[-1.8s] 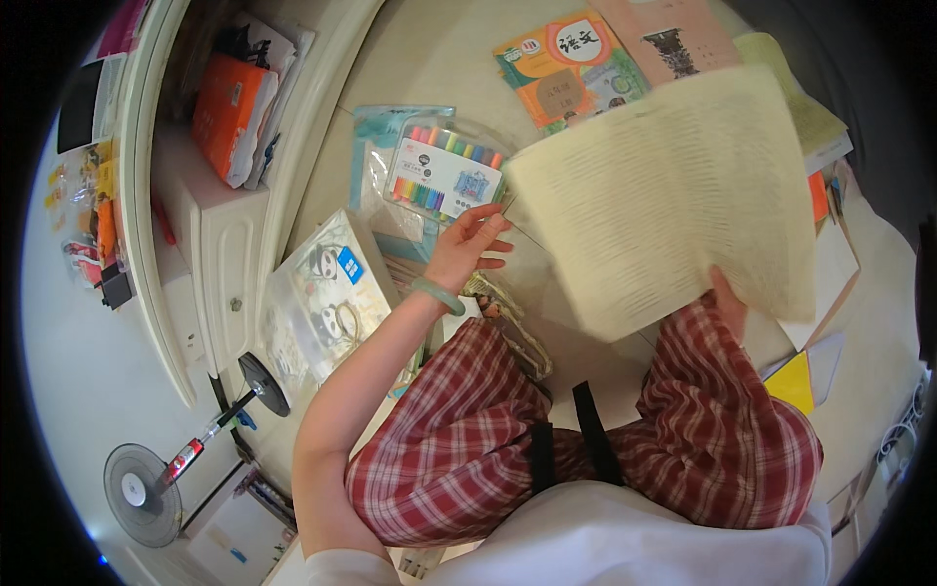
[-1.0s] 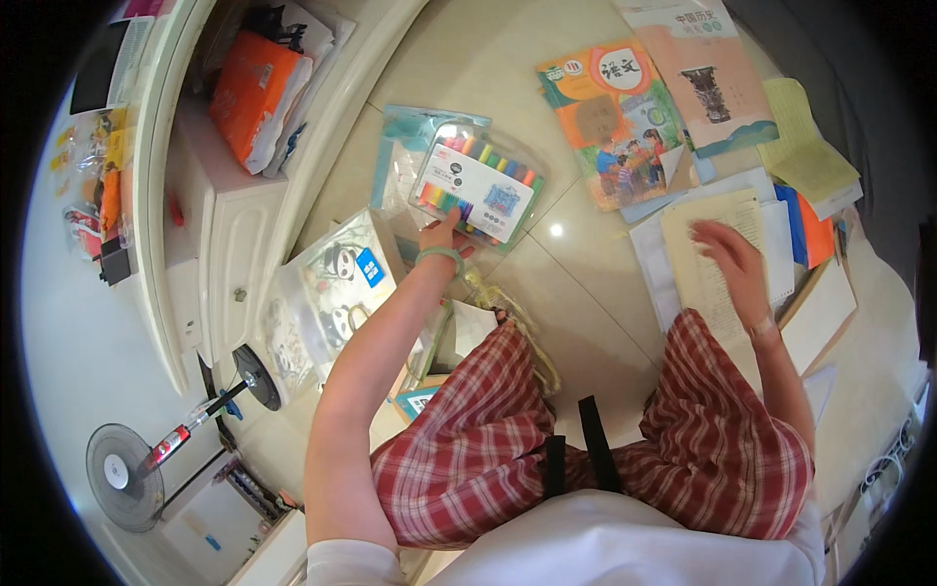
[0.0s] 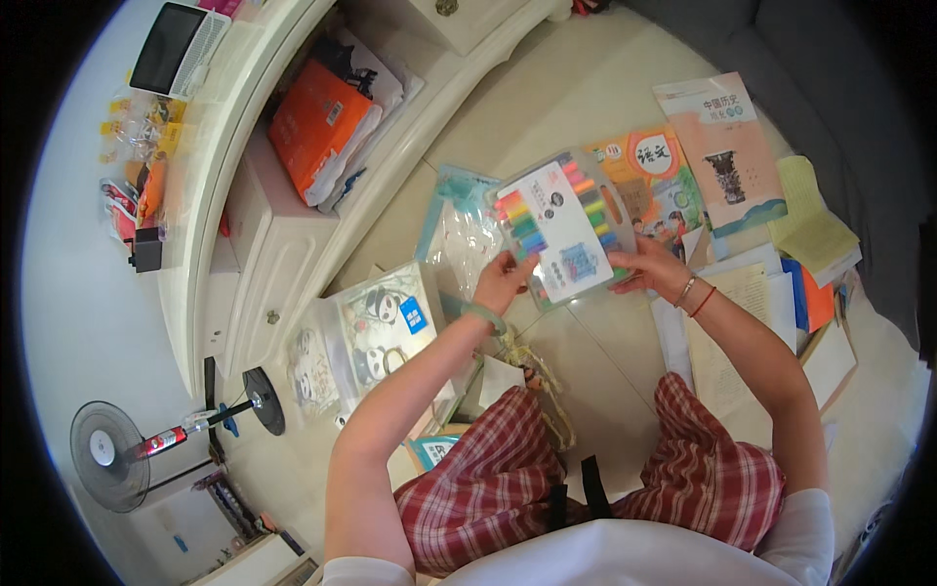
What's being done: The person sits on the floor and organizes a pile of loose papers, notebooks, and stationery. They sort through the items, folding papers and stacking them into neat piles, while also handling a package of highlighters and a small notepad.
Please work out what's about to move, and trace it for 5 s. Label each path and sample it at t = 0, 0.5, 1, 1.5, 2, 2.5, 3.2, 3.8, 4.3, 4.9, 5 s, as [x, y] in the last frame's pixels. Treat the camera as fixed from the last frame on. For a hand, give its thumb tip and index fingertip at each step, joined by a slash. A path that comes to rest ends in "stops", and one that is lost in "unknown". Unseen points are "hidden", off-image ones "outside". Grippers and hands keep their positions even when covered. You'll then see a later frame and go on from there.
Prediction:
clear case of colored markers: [562, 230] [607, 196] [585, 211] [595, 211] [578, 197] [535, 106] [586, 150] [580, 150] [582, 150] [594, 129] [594, 126]
white cabinet door: [454, 15] [454, 15] [454, 15] outside outside outside stops
blank white sheet: hidden hidden hidden hidden hidden hidden hidden hidden outside [549, 194] [549, 194]
left hand: [531, 257]/[526, 251] [453, 45]/[450, 46] [576, 234]/[551, 234] [584, 235]/[567, 242] [544, 211]/[554, 217] [497, 137]/[524, 138] outside outside outside [458, 117]/[466, 126] [426, 0]/[439, 17]
right hand: [613, 255]/[609, 245] [646, 221]/[644, 220] [534, 89]/[543, 99] [453, 5]/[466, 3] outside [637, 56]/[641, 59] [623, 134]/[624, 129] [619, 144]/[626, 136] stops

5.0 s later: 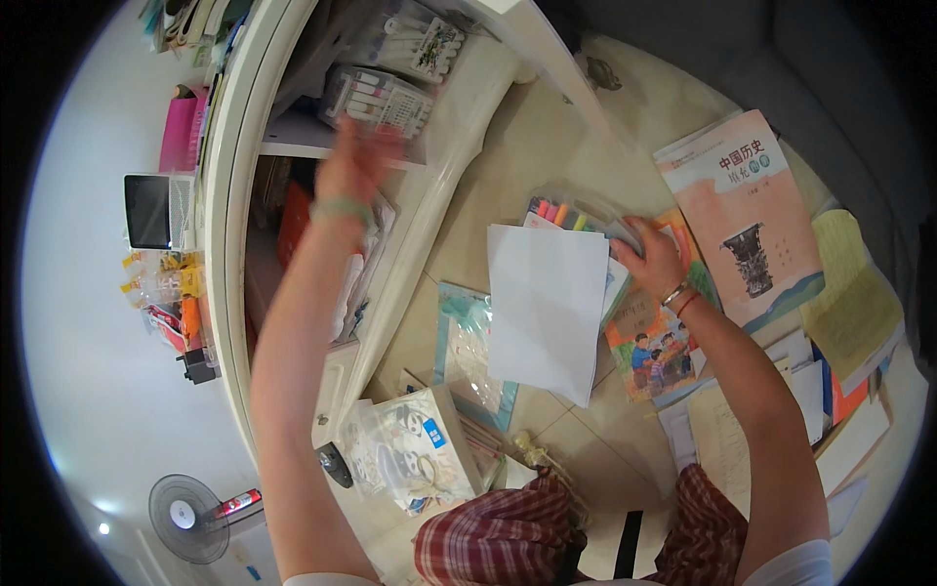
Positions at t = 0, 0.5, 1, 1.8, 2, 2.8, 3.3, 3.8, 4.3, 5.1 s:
clear case of colored markers: [584, 229] [585, 230] [586, 230] [584, 230] [582, 231] [583, 227] [583, 227] [582, 228] [576, 228] [604, 228]
large cream paper pack in plastic: hidden hidden hidden [335, 48] [331, 50] [340, 62] [335, 63] [347, 50] [338, 74] [470, 217]
left hand: [357, 127]/[383, 133] [305, 30]/[321, 28] [305, 43]/[315, 40] [306, 73]/[310, 65] [311, 74]/[314, 65] [335, 88]/[357, 84] [333, 86]/[355, 83] [305, 76]/[315, 64] [348, 94]/[357, 90] [474, 347]/[482, 329]

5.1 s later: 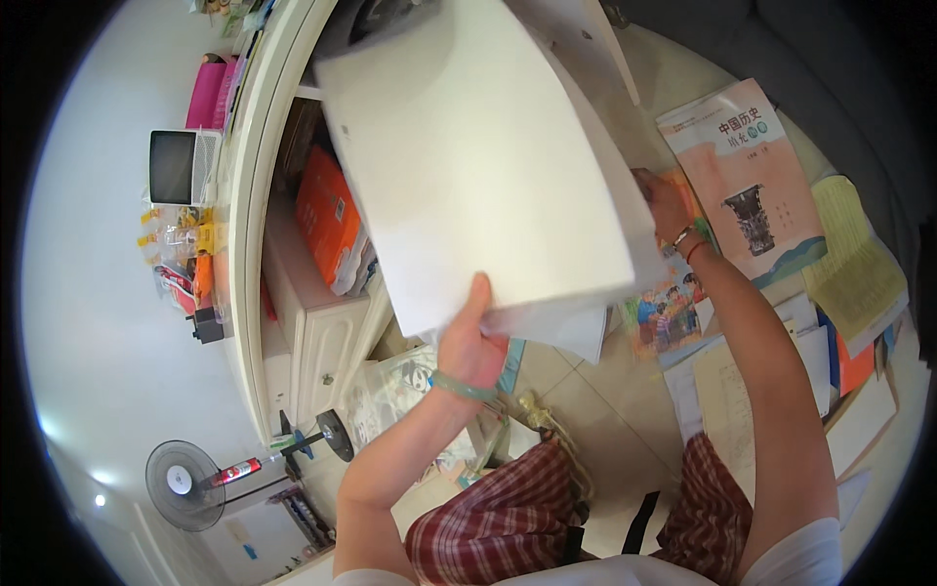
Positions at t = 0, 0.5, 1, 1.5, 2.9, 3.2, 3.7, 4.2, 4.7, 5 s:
clear case of colored markers: [609, 186] [627, 186] [665, 174] [726, 200] [716, 214] [715, 214] [713, 213] [716, 210] [710, 203] [709, 201]
large cream paper pack in plastic: [483, 168] [548, 299] [563, 285] [571, 292] stops
thin bunch of blank white sheets: hidden hidden hidden hidden hidden hidden hidden hidden [461, 77] [562, 218]
left hand: [482, 276]/[490, 264] [544, 389]/[553, 385] [559, 385]/[569, 383] [572, 386]/[574, 391] [357, 17]/[355, 24] [363, 8]/[363, 13] [357, 4]/[368, 0] [328, 25]/[334, 18] [446, 175]/[450, 160] [527, 291]/[529, 277]
right hand: [623, 189]/[631, 173] [650, 170]/[651, 161] [691, 172]/[690, 175] [790, 197]/[785, 192] [762, 224]/[760, 222] [762, 225]/[759, 225] [761, 223]/[758, 224] [760, 223]/[755, 227] [756, 212]/[748, 219] [756, 213]/[749, 216]

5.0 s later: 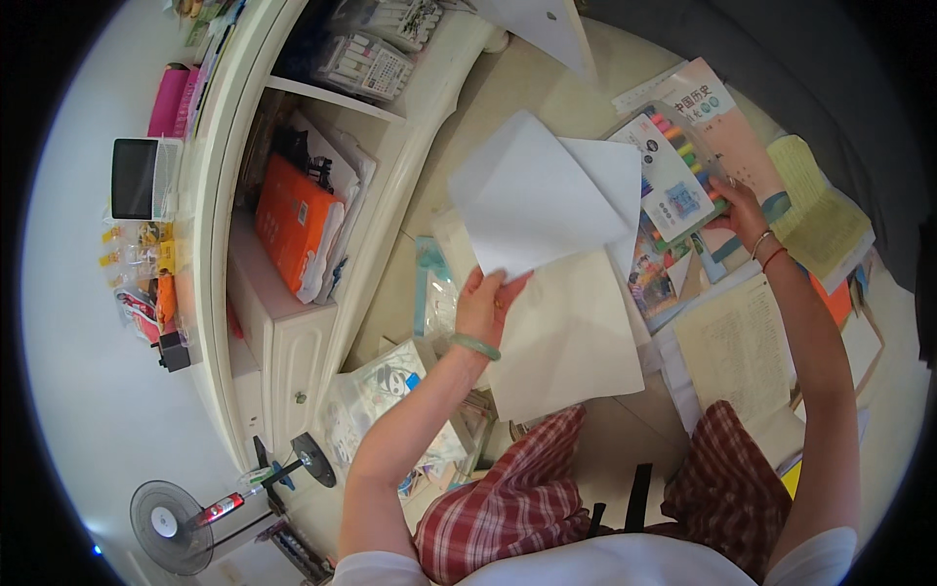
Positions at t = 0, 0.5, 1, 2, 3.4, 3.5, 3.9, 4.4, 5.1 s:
clear case of colored markers: [669, 173] [712, 147] [646, 224] [524, 160] [526, 171] [529, 166] [538, 156] stops
thin bunch of blank white sheets: [530, 198] [537, 248] [539, 264] stops
red-lined writing pad: hidden hidden hidden hidden hidden hidden hidden [331, 0] [378, 35]
left hand: [502, 272]/[501, 259] [530, 338]/[531, 332] [510, 330]/[503, 350] [477, 185]/[481, 203] [294, 33]/[283, 45] [294, 32]/[283, 45] [295, 27]/[284, 41] [312, 21]/[316, 32] [348, 82]/[355, 77]
right hand: [715, 178]/[709, 183] [760, 168]/[761, 154] [730, 204]/[721, 218] [572, 141]/[575, 143] [586, 161]/[597, 136] [586, 162]/[596, 136] [586, 154]/[595, 129] [587, 151]/[596, 127] [586, 143]/[596, 122]

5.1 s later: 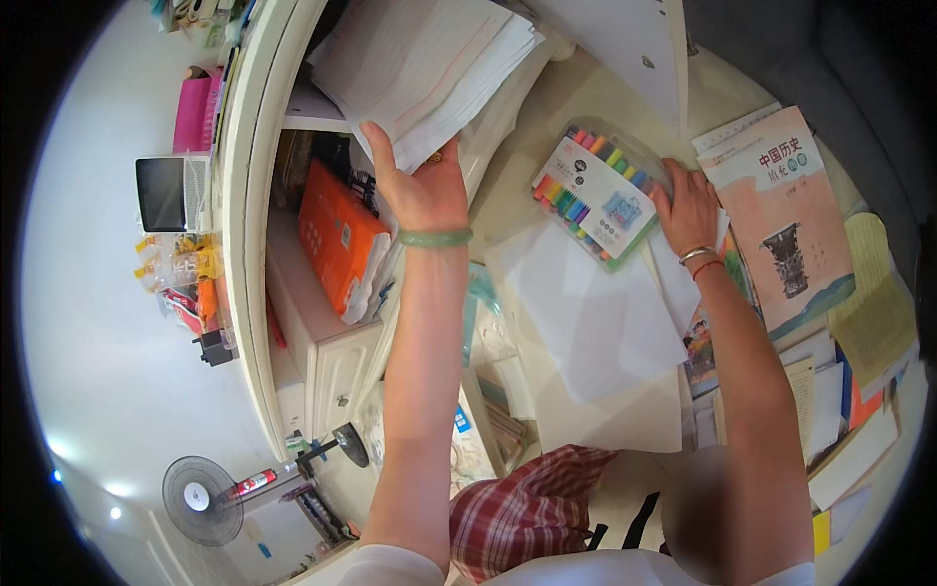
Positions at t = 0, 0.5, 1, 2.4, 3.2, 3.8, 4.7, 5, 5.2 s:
clear case of colored markers: [600, 193] [635, 186] [592, 187] [401, 49] hidden hidden hidden hidden hidden
red-lined writing pad: [410, 59] [510, 186] [574, 310] [559, 319] [559, 319] [559, 319] [572, 325] [574, 344] [579, 346]
thin translucent white sheets: [476, 91] [578, 309] [617, 386] [542, 412] [542, 412] [542, 412] [580, 423] [584, 443] [588, 446]
left hand: [377, 125]/[388, 107] [513, 285]/[515, 270] [559, 386]/[566, 389] [276, 117]/[233, 64] [281, 116]/[231, 67] [349, 155]/[312, 112] [542, 376]/[534, 375] [536, 386]/[538, 382] [539, 389]/[544, 381]
right hand: [656, 187]/[668, 162] [655, 184]/[666, 160] [636, 186]/[652, 156] outside [371, 27]/[385, 29] [619, 204]/[626, 210] [641, 348]/[656, 327] [633, 358]/[652, 342] [626, 370]/[639, 355]

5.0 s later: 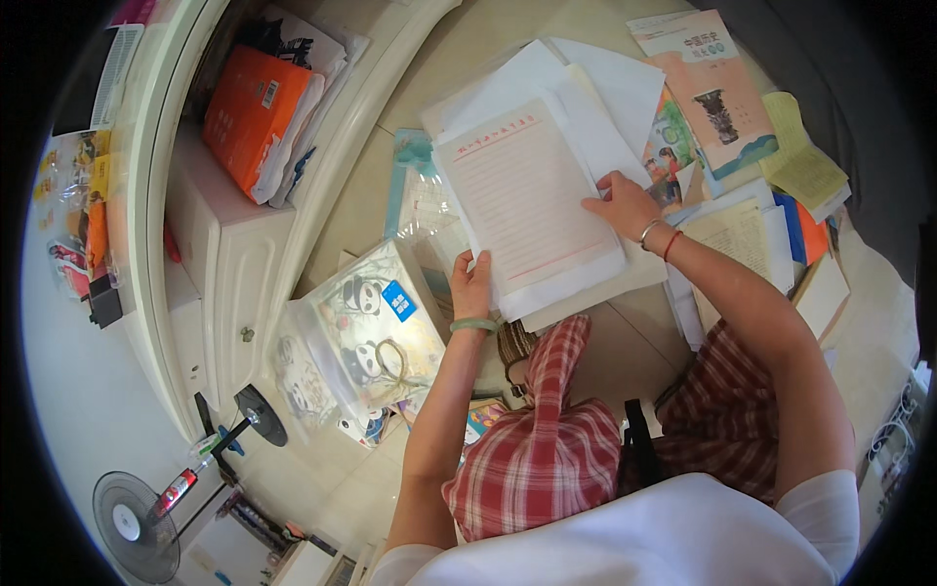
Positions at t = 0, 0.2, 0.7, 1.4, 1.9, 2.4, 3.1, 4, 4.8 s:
red-lined writing pad: [524, 198] [532, 197] [656, 154] [573, 189] [548, 197] [494, 234] [556, 274] [556, 274] hidden
thin translucent white sheets: [571, 281] [578, 281] [684, 259] [627, 287] [613, 279] [621, 180] [603, 171] [566, 254] [586, 239]
left hand: [486, 253]/[485, 252] [490, 255]/[491, 249] [507, 252]/[497, 233] [535, 212]/[538, 209] [497, 231]/[518, 225] [454, 265]/[458, 256] [535, 266]/[501, 228] [541, 243]/[559, 242] [530, 263]/[545, 261]
right hand: [590, 206]/[605, 195] [588, 215]/[594, 206] [712, 183]/[703, 174] [642, 199]/[633, 178] [642, 219]/[623, 198] [677, 194]/[667, 180] [630, 202]/[617, 144] [575, 216]/[561, 232] [607, 216]/[588, 226]

